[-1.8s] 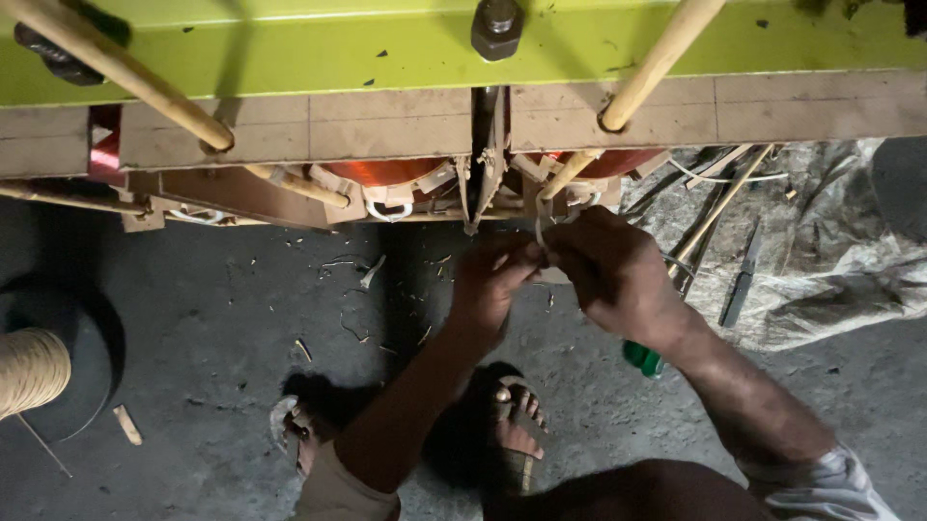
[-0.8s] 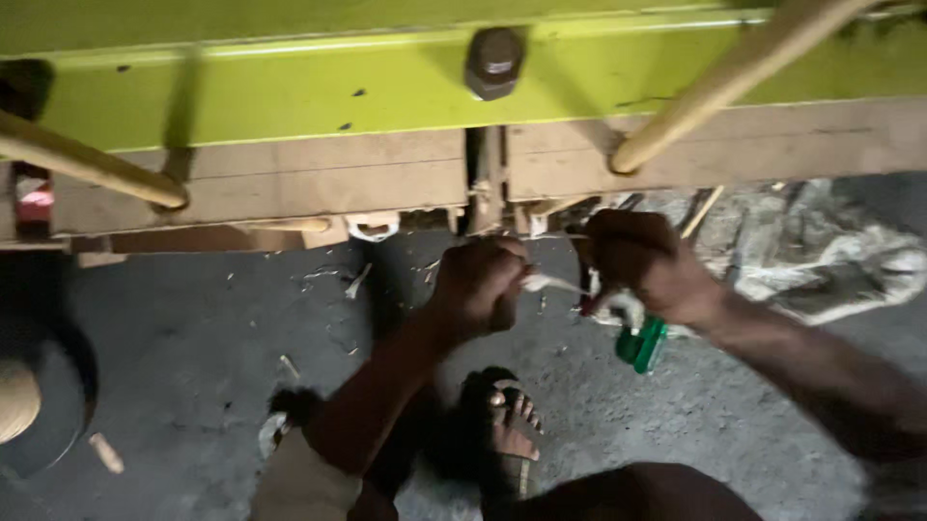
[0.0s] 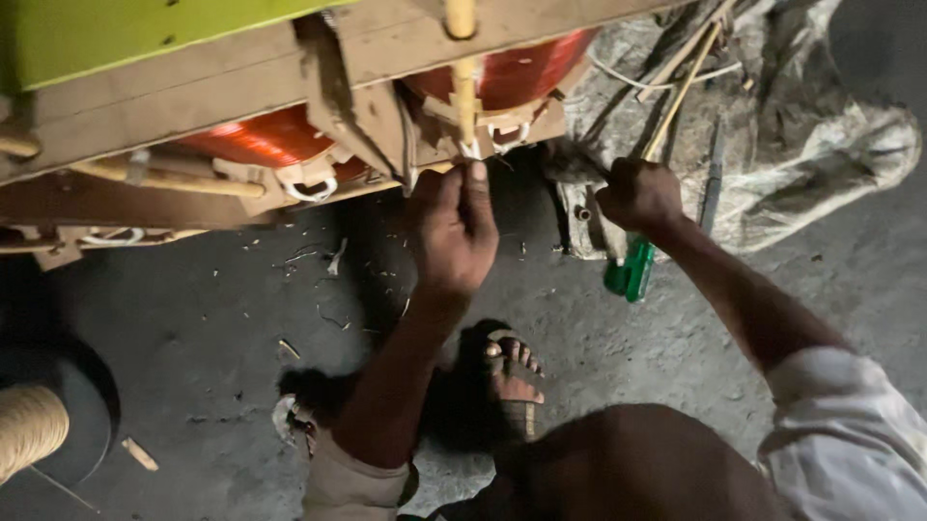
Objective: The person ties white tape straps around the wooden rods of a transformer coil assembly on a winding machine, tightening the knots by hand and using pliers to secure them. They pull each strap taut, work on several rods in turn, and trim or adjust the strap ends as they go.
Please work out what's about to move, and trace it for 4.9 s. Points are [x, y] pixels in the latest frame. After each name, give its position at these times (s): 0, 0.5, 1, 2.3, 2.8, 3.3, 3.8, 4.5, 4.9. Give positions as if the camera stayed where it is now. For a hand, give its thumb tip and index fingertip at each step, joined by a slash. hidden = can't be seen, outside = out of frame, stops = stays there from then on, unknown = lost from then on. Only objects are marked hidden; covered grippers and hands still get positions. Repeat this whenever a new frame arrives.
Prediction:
white tape strap: [472, 156] [474, 164] [474, 224] [531, 226] [530, 135] [529, 22] [534, 108] outside outside
metal cutting pliers: [591, 164] [574, 196] [540, 173] hidden [606, 158] stops
left hand: [477, 167]/[479, 171] [476, 181]/[476, 170] [476, 176]/[488, 189] [506, 239]/[505, 208] [497, 127]/[448, 45] outside/[490, 2] [409, 74]/[419, 54] outside [492, 6]/outside
right hand: [606, 192]/[613, 188] [576, 225]/[579, 206] [553, 196]/[544, 189] [551, 242]/[548, 186] [578, 15]/outside [535, 44]/[515, 21] [645, 28]/[620, 11] outside outside

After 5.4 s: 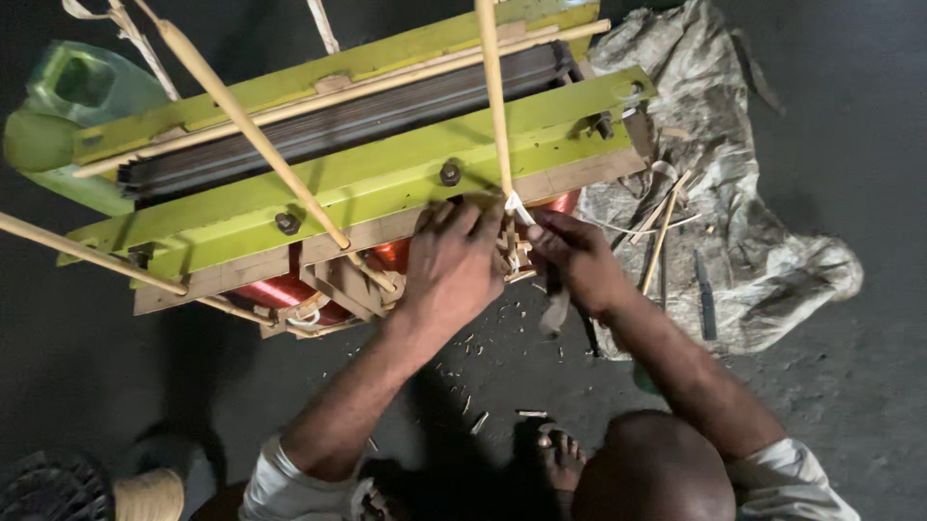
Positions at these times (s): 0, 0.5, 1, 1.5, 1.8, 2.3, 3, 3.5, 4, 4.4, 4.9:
white tape strap: [524, 217] [530, 216] [523, 250] [516, 253] [516, 225] [514, 211] [525, 254] [514, 223] [521, 226] [524, 219] [529, 214]
left hand: [489, 253]/[494, 199] [485, 244]/[489, 204] [509, 235]/[515, 237] [512, 249]/[508, 252] [525, 246]/[520, 256] [545, 255]/[536, 251] [522, 229]/[523, 229] [523, 243]/[513, 229] [523, 251]/[500, 225] [515, 251]/[512, 236] [522, 235]/[539, 247]
right hand: [540, 232]/[527, 218] [550, 215]/[536, 212] [533, 284]/[520, 289] [500, 142]/[513, 117] [502, 127]/[516, 124] [525, 206]/[529, 207] [534, 250]/[529, 243] [533, 222]/[538, 209] [545, 233]/[544, 224] [648, 157]/[644, 146] [554, 209]/[539, 201]

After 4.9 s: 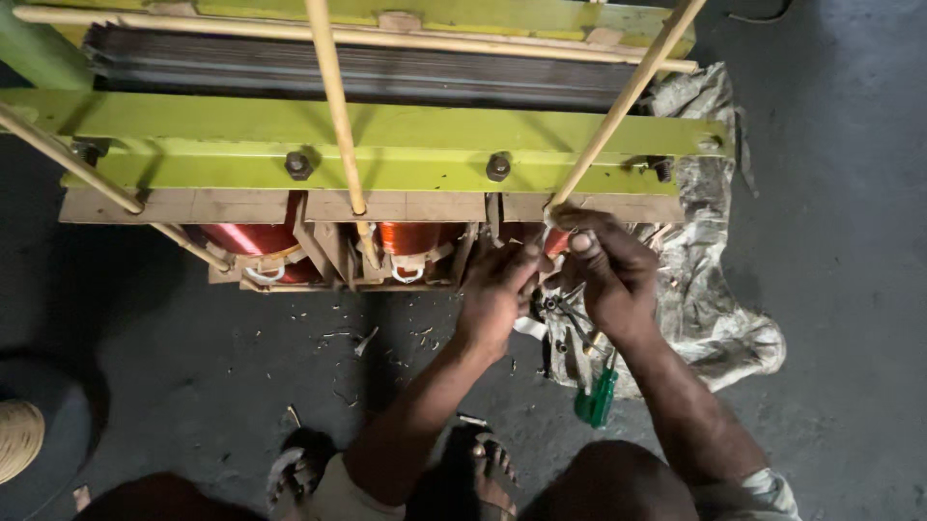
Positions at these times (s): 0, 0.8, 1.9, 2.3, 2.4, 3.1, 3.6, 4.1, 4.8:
white tape strap: [547, 232] [553, 227] [554, 228] [549, 235] [549, 232] [563, 230] [552, 247] [527, 320] [547, 229]
metal cutting pliers: [571, 318] [571, 318] [571, 318] [571, 318] [571, 318] [571, 318] [569, 323] [567, 327] [613, 296]
left hand: [530, 250]/[542, 265] [535, 242]/[555, 243] [535, 242]/[548, 238] [543, 260]/[546, 245] [547, 257]/[549, 243] [557, 254]/[561, 235] [560, 252]/[549, 244] [542, 241]/[538, 244] [545, 238]/[544, 233]
right hand: [581, 237]/[565, 223] [565, 296]/[567, 259] [559, 241]/[569, 231] [558, 255]/[554, 236] [562, 253]/[556, 235] [596, 250]/[588, 239] [578, 236]/[581, 231] [567, 337]/[577, 315] [604, 318]/[611, 310]

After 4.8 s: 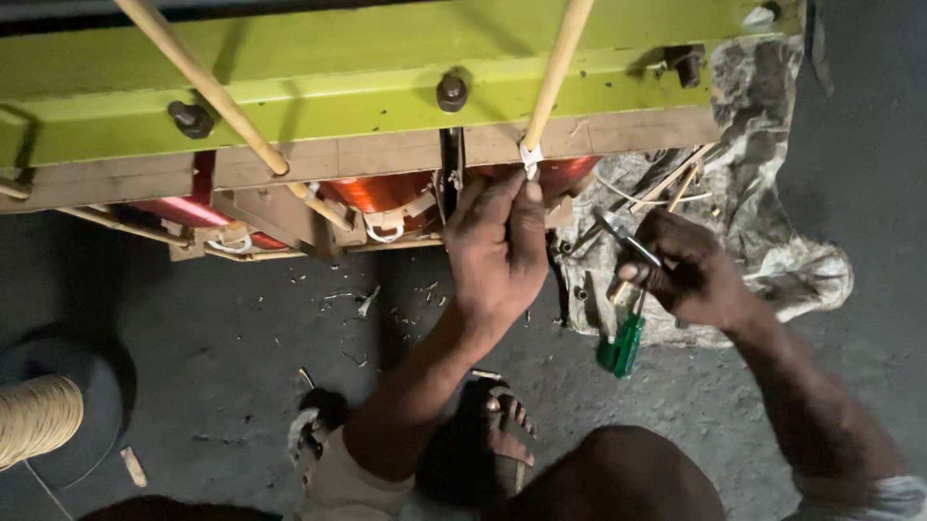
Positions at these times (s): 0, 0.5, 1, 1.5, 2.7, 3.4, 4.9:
white tape strap: [532, 171] [543, 161] [547, 168] hidden [499, 295] [448, 270] [477, 235]
metal cutting pliers: [632, 243] [604, 191] [606, 180] [610, 206] [610, 285] stops
left hand: [530, 183]/[529, 177] [544, 180]/[552, 181] [539, 184]/[551, 176] [541, 213]/[549, 201] [481, 302]/[482, 278] [422, 258]/[422, 269] [445, 264]/[452, 257]
right hand: [620, 270]/[630, 258] [606, 226]/[598, 204] [606, 209]/[608, 162] [597, 243]/[620, 238] [504, 305]/[504, 291] [480, 273]/[480, 252] [480, 285]/[473, 281]

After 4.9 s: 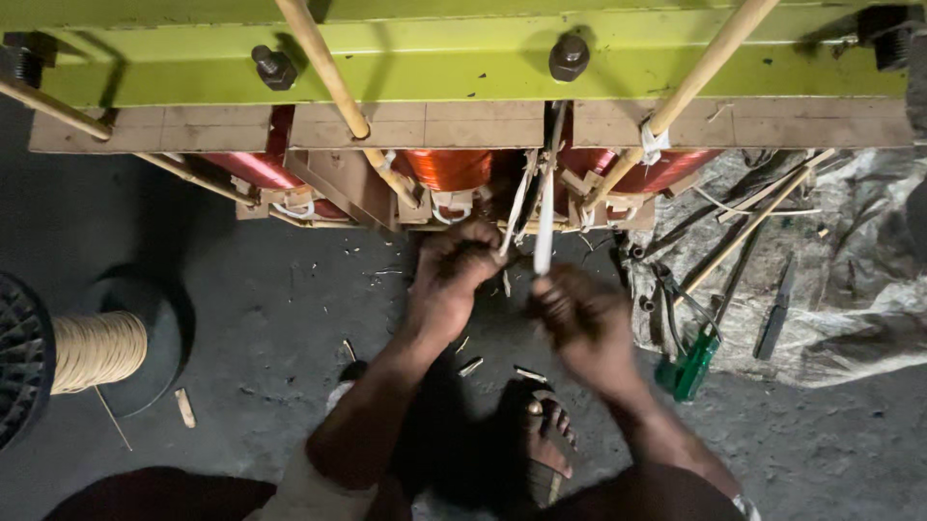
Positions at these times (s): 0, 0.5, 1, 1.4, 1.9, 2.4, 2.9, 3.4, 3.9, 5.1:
white tape strap: [542, 232] [531, 207] [555, 219] [539, 187] [543, 197] [549, 228] [559, 189] [545, 195] [541, 202] [560, 189]
left hand: [504, 259]/[511, 252] [528, 268]/[530, 241] [547, 205]/[543, 215] [549, 213]/[548, 196] [543, 228]/[525, 171] [533, 207]/[540, 232] [530, 187]/[525, 212] [534, 244]/[535, 206] [527, 227]/[531, 201] [558, 228]/[565, 205]
right hand: [539, 286]/[531, 280] [552, 236]/[554, 243] [561, 245]/[558, 233] [570, 191]/[587, 171] [563, 208]/[572, 192] [555, 237]/[552, 234] [615, 223]/[607, 209] [535, 280]/[567, 238] [554, 265]/[560, 217] [571, 218]/[563, 188]

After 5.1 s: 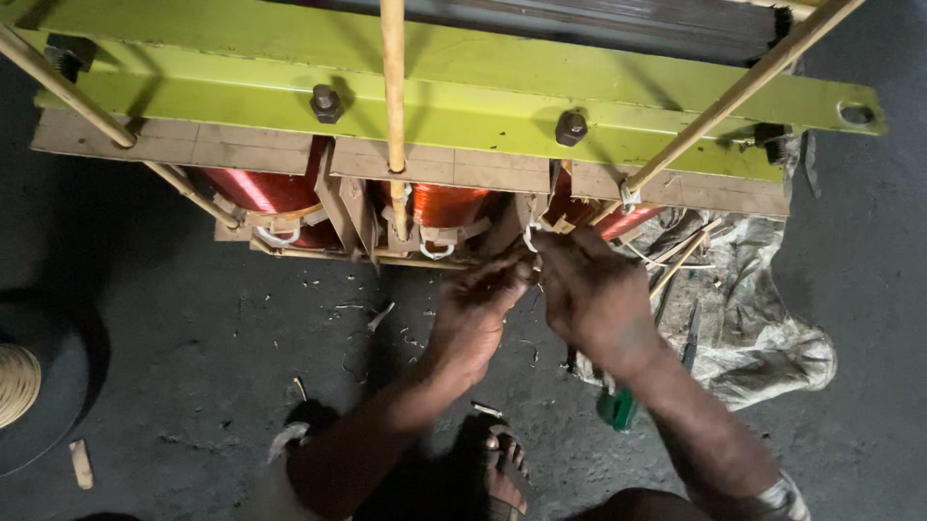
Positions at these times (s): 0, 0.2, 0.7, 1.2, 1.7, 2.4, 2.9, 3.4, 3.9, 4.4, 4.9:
white tape strap: [530, 239] [531, 241] [548, 256] [541, 242] [492, 300] [510, 325] [513, 244] [522, 253] [514, 329] [499, 322] [476, 360]
metal cutting pliers: [613, 347] [613, 347] [613, 347] [613, 347] [613, 347] [627, 332] [560, 285] [551, 270] [551, 262] [534, 334] [540, 340]
left hand: [526, 273]/[530, 254] [523, 262]/[531, 245] [524, 274]/[522, 266] [499, 244]/[497, 239] [507, 245]/[491, 257] [507, 245]/[513, 253] [513, 250]/[512, 240] [515, 248]/[515, 231] [513, 250]/[522, 239] [509, 279]/[508, 269] [487, 387]/[489, 359]
right hand: [541, 264]/[536, 238] [543, 260]/[538, 242] [571, 285]/[546, 253] [582, 271]/[564, 277] [544, 363]/[548, 338] [616, 350]/[614, 334] [561, 319]/[572, 321] [568, 306]/[551, 286] [550, 290]/[563, 267] [540, 349]/[539, 341] [554, 355]/[562, 308]

